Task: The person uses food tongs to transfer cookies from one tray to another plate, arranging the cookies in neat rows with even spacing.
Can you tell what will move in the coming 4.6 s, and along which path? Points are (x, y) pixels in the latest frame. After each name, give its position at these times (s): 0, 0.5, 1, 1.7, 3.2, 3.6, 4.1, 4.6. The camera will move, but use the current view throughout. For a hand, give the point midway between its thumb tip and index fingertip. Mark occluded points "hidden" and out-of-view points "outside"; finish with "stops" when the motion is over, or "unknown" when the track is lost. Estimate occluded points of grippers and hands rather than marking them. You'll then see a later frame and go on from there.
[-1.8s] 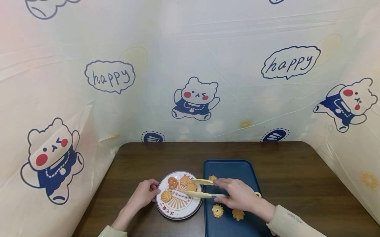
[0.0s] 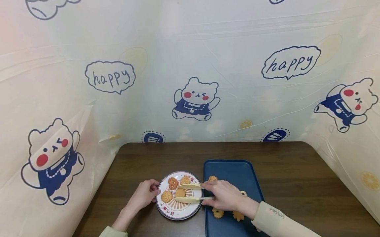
yellow food tongs: (205, 193) (205, 194) (209, 188) (226, 181) (236, 186) stops
right hand: (195, 195) (195, 195) (201, 190) (217, 182) (229, 187) stops

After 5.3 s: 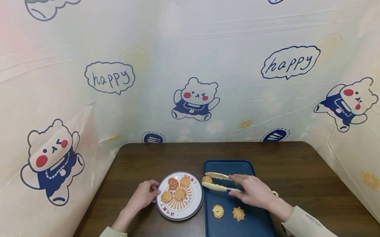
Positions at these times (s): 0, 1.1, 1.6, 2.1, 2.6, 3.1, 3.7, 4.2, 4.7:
yellow food tongs: (232, 184) (218, 189) (218, 189) (218, 189) (217, 189) (223, 187) (236, 195) (245, 210) (247, 213)
swirled golden cookie: (207, 180) (193, 189) stops
right hand: (224, 185) (209, 191) (208, 190) (208, 190) (209, 190) (215, 188) (227, 195) (236, 210) (237, 214)

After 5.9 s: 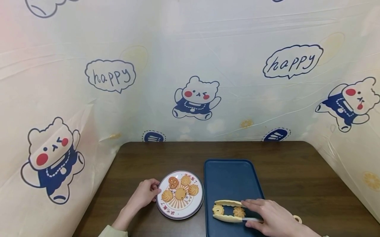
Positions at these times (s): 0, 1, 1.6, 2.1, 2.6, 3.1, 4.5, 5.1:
yellow food tongs: (247, 212) (238, 204) (224, 201) (211, 200) (204, 202) (200, 202) (200, 202) (206, 196)
pale ring cookie: (218, 210) (209, 204) (195, 204) (184, 205) (178, 207) (175, 207) stops
right hand: (238, 214) (228, 205) (214, 202) (201, 202) (193, 205) (190, 205) (190, 205) (196, 199)

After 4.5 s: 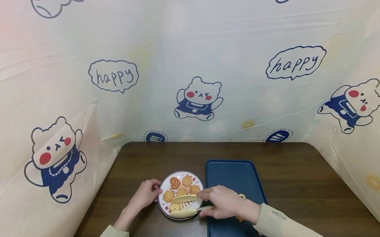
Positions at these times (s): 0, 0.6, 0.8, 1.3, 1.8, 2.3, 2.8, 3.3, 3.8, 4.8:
yellow food tongs: (201, 203) (207, 197) (213, 194) (230, 195) (251, 204) (267, 215) (272, 221) (272, 221) (272, 220) (251, 207)
flower-shaped golden cookie: (240, 218) (240, 218) (240, 218) (240, 218) (240, 218) (240, 218) (240, 218) (240, 218) (241, 214) (221, 203)
right hand: (191, 206) (198, 199) (204, 197) (221, 197) (241, 206) (259, 217) (264, 222) (264, 222) (263, 221) (242, 208)

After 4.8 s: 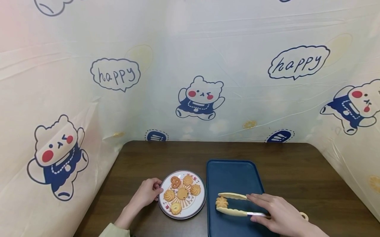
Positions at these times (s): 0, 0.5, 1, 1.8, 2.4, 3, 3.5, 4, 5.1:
yellow food tongs: (252, 207) (237, 203) (227, 201) (217, 202) (217, 201) (217, 201) (217, 199) (230, 190) (282, 188)
flower-shaped golden cookie: (222, 203) (208, 202) (199, 202) (192, 205) stops
right hand: (243, 208) (228, 204) (217, 202) (208, 203) (207, 203) (207, 203) (209, 201) (219, 190) (273, 179)

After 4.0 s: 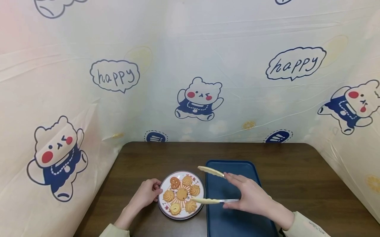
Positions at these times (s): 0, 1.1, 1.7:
yellow food tongs: (229, 190) (280, 188) (288, 196)
right hand: (218, 190) (272, 179) (281, 187)

